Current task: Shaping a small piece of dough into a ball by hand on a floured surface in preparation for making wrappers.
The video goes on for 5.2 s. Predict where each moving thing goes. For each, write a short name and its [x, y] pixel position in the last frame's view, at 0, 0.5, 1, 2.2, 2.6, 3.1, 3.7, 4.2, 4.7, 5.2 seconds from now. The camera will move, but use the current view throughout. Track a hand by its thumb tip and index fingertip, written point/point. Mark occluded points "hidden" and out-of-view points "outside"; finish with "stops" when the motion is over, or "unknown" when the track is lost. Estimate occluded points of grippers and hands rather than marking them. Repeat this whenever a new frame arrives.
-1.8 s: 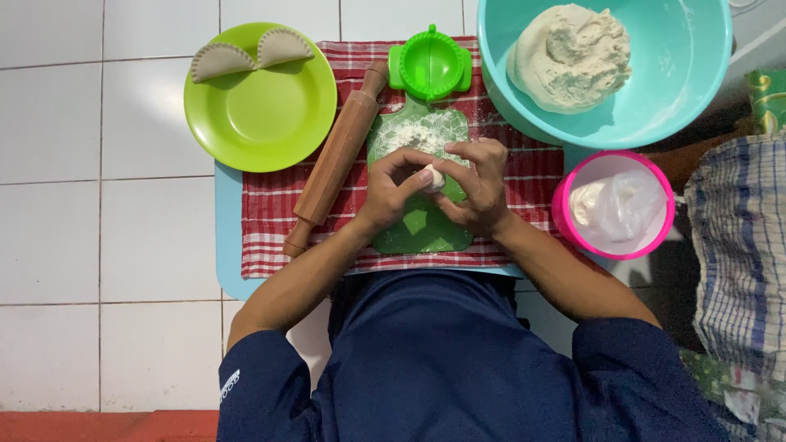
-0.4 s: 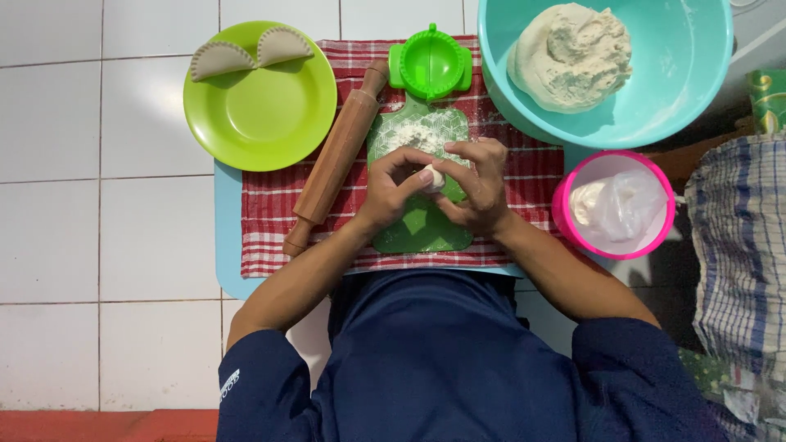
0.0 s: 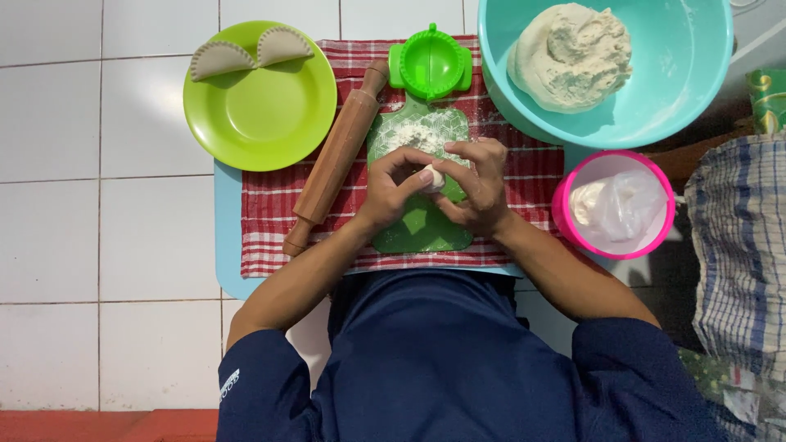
left hand: [432, 173]/[436, 157] [430, 170]/[434, 156] [431, 171]/[434, 156] [430, 172]/[434, 155] [433, 172]/[435, 154] [433, 175]/[448, 164] [446, 188]/[442, 148] [447, 191]/[441, 148] [435, 177]/[436, 153] [435, 177]/[439, 162]
right hand: [425, 181]/[434, 165] [425, 181]/[433, 164] [424, 182]/[433, 164] [426, 181]/[433, 164] [424, 183]/[433, 159] [421, 184]/[429, 168] [420, 189]/[430, 163] [442, 175]/[442, 165] [442, 196]/[446, 206] [434, 198]/[448, 209]

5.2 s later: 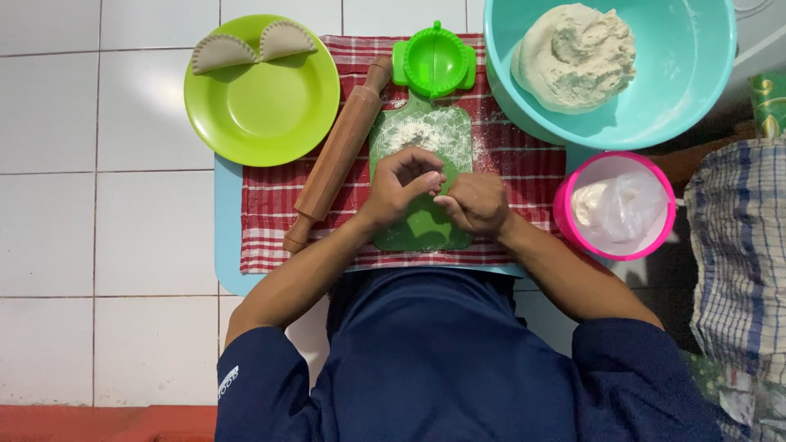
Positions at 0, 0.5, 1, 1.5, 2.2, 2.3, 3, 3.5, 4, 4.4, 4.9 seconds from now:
small piece of white dough: hidden hidden [440, 183] [440, 186] [437, 183] [433, 184] [437, 188] [441, 168] [443, 164] [445, 166] [441, 176]
left hand: [439, 175]/[443, 161] [439, 174]/[441, 156] [449, 195]/[453, 159] [454, 202]/[457, 157] [452, 197]/[455, 163] [449, 189]/[452, 156] [451, 194]/[453, 179] [443, 173]/[446, 152] [442, 172]/[438, 145] [441, 172]/[443, 152] [443, 176]/[440, 170]
right hand: [437, 197]/[451, 207] [448, 179]/[447, 171] [435, 183]/[432, 170] [428, 187]/[437, 172] [432, 188]/[437, 169] [429, 186]/[433, 171] [427, 192]/[429, 168] [438, 184]/[444, 151] [445, 171]/[444, 156] [440, 173]/[446, 159] [439, 184]/[441, 179]

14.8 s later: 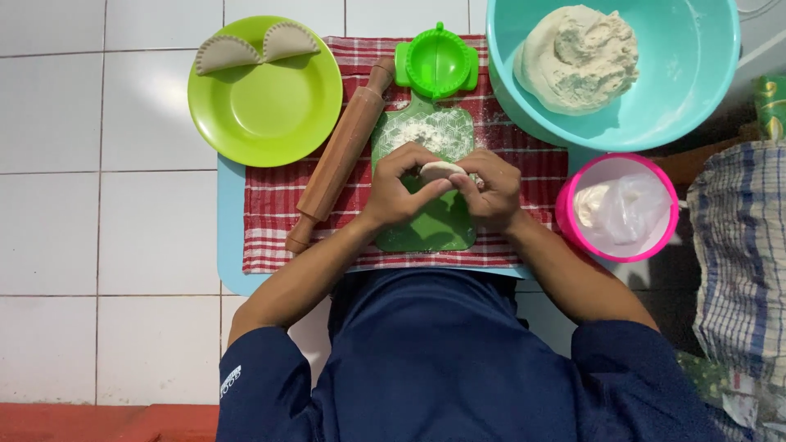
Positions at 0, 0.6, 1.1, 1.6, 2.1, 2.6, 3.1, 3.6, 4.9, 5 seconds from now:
left hand: [452, 182]/[444, 169] [441, 171]/[443, 162] stops
right hand: [449, 174]/[446, 172] [445, 177]/[443, 166] [440, 182]/[442, 181] [440, 186]/[441, 185] [438, 180]/[435, 178] [440, 179]/[439, 179] [447, 172]/[442, 171] [445, 175]/[442, 174] [452, 170]/[457, 158] [454, 172]/[460, 160]

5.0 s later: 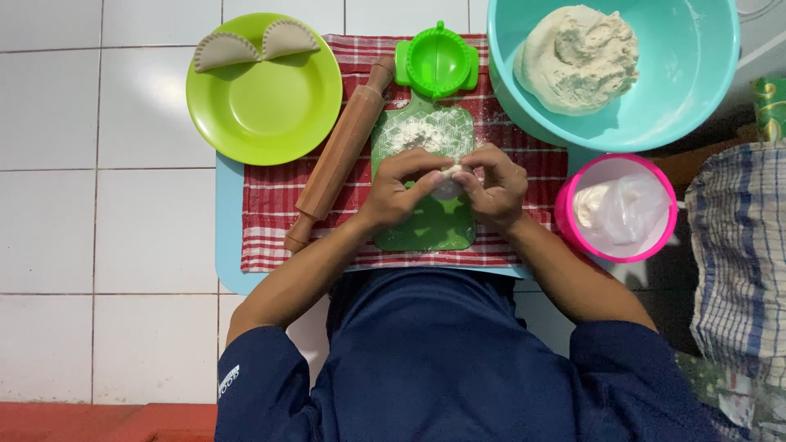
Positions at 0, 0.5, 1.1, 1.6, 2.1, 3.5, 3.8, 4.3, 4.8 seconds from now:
left hand: [443, 171]/[454, 156] [449, 178]/[454, 158] [436, 163]/[440, 155] [444, 173]/[442, 168] [444, 170]/[445, 169] [441, 175]/[423, 182] [448, 180]/[433, 192] [436, 181]/[421, 209] [443, 181]/[422, 207]
right hand: [456, 172]/[462, 160] [455, 174]/[462, 164] [449, 168]/[451, 158] [450, 176]/[453, 151] [448, 183]/[447, 177] [439, 185]/[446, 190] [445, 200]/[453, 199] [441, 210]/[455, 213] [454, 180]/[468, 209]

